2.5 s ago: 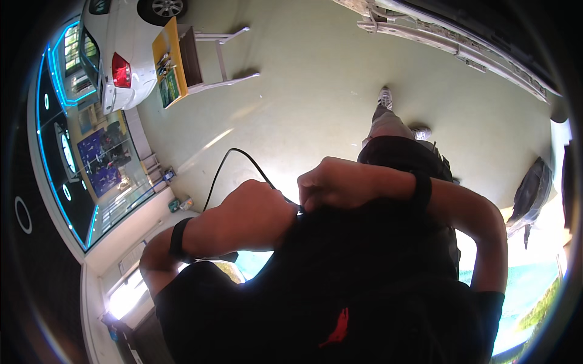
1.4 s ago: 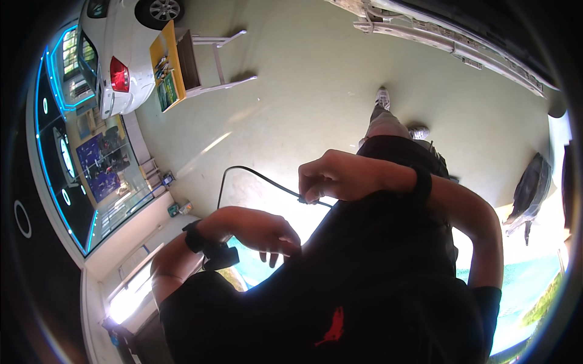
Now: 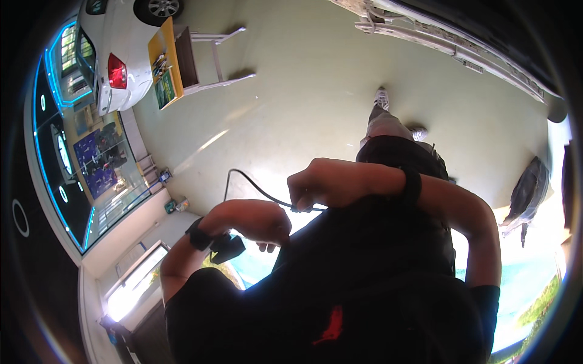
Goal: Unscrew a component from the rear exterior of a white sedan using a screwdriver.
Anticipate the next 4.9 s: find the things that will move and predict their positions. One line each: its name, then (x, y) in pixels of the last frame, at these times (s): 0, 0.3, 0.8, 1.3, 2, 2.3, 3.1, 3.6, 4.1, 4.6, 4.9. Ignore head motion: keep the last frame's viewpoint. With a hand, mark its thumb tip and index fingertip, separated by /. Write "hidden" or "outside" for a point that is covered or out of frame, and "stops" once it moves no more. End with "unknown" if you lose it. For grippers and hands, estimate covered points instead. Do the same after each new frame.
left hand: (289, 241)/(276, 244) (282, 239)/(276, 235) (275, 234)/(272, 236) (288, 240)/(286, 238) (301, 158)/(294, 167) (305, 170)/(310, 150) (322, 171)/(330, 152) (326, 176)/(324, 173) (340, 180)/(339, 179) (345, 184)/(349, 183) (325, 200)/(325, 193)
right hand: (307, 202)/(305, 201) (304, 211)/(303, 210) (310, 214)/(305, 216) (316, 226)/(313, 227) (410, 109)/(403, 114) (420, 131)/(416, 138) (434, 142)/(428, 145) (435, 144)/(430, 148) (344, 136)/(345, 137) (335, 155)/(337, 157) (336, 163)/(338, 165)

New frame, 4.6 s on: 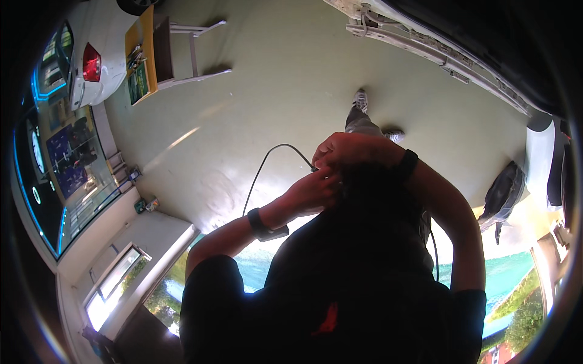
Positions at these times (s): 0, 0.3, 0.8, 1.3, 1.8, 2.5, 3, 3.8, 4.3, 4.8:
left hand: (328, 191)/(333, 190) (311, 210)/(310, 204) (282, 250)/(287, 256) (285, 241)/(278, 239) (291, 198)/(295, 193) (277, 171)/(282, 169) (279, 167)/(285, 165) (275, 257)/(279, 258) (270, 242)/(259, 245) (268, 237)/(259, 236)
right hand: (321, 163)/(322, 164) (322, 172)/(323, 173) (309, 203)/(306, 204) (297, 197)/(299, 198) (301, 190)/(303, 191) (300, 186)/(300, 180) (310, 181)/(307, 181) (318, 198)/(313, 199) (309, 205)/(308, 204) (298, 209)/(299, 207)

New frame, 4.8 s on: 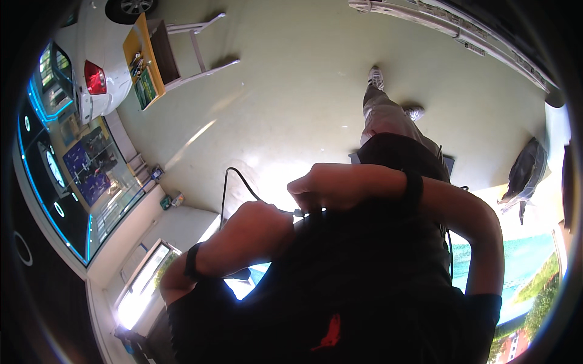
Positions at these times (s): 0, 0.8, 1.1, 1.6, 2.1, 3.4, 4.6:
left hand: (284, 232)/(275, 231) (286, 230)/(277, 227) (289, 230)/(279, 227) (288, 223)/(275, 222) (289, 227)/(285, 227) (282, 249)/(280, 247) (298, 251)/(294, 251)
right hand: (313, 202)/(314, 200) (322, 202)/(317, 204) (316, 202)/(315, 201) (320, 204)/(312, 206) (319, 194)/(318, 194) (313, 209)/(308, 208) (323, 226)/(321, 223)

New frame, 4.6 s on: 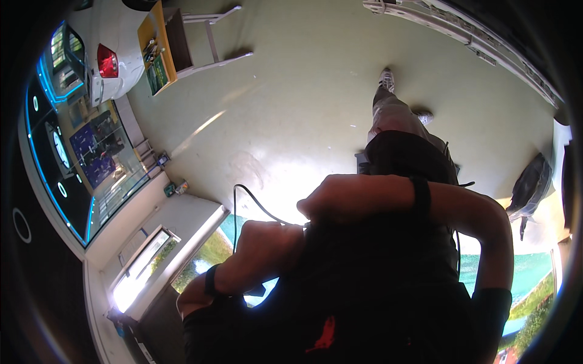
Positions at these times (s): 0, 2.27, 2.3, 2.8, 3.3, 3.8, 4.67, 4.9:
left hand: (296, 240)/(292, 241) outside outside outside outside outside outside outside
right hand: (323, 218)/(321, 214) (546, 106)/(543, 112) (550, 104)/(546, 109) unknown

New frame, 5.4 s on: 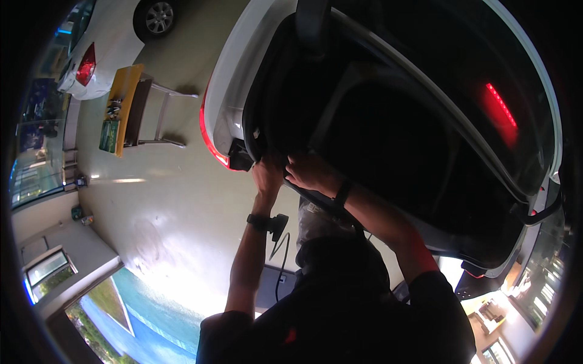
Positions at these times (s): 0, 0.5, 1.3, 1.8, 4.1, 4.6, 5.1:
black plastic trunk sill trim panel: (381, 206) (382, 205) (390, 195) (404, 205) (417, 155) (410, 147) (410, 147)
black trunk side liner: (284, 105) (284, 105) (284, 105) (284, 105) (284, 105) (284, 105) (296, 98)
left hand: (278, 151)/(274, 151) (288, 175)/(274, 158) (314, 108)/(313, 102) (301, 127)/(293, 118) (336, 147)/(332, 131) (277, 156)/(251, 146) (289, 137)/(257, 133)
right hand: (290, 178)/(296, 170) (288, 173)/(291, 169) (422, 242)/(427, 242) (446, 241)/(451, 246) (401, 256)/(394, 263) (405, 221)/(403, 222) (378, 252)/(375, 253)

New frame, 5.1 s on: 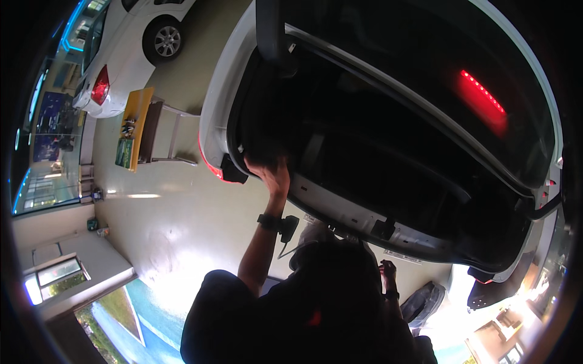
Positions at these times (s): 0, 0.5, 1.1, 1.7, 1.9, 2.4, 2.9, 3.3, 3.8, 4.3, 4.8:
black trunk side liner: (269, 118) (264, 114) (269, 114) (275, 116) (272, 110) (274, 109) (292, 112) (282, 118) (295, 124) (307, 118) (315, 121)
left hand: (277, 153)/(248, 151) (284, 134)/(281, 134) (285, 123)/(268, 106) (306, 125)/(286, 102) (305, 120)/(287, 102) (273, 117)/(262, 100) (289, 102)/(282, 94) (299, 104)/(276, 98) (376, 115)/(362, 96) (283, 151)/(277, 139) (305, 161)/(280, 142)
right hand: (382, 261)/(380, 263) (392, 245)/(389, 246) (390, 236)/(388, 236) (391, 242)/(391, 239) (388, 242)/(390, 239) (392, 236)/(391, 236) (394, 244)/(395, 245) (388, 241)/(387, 240) (388, 241)/(386, 241) (388, 239)/(387, 240) (390, 262)/(384, 265)

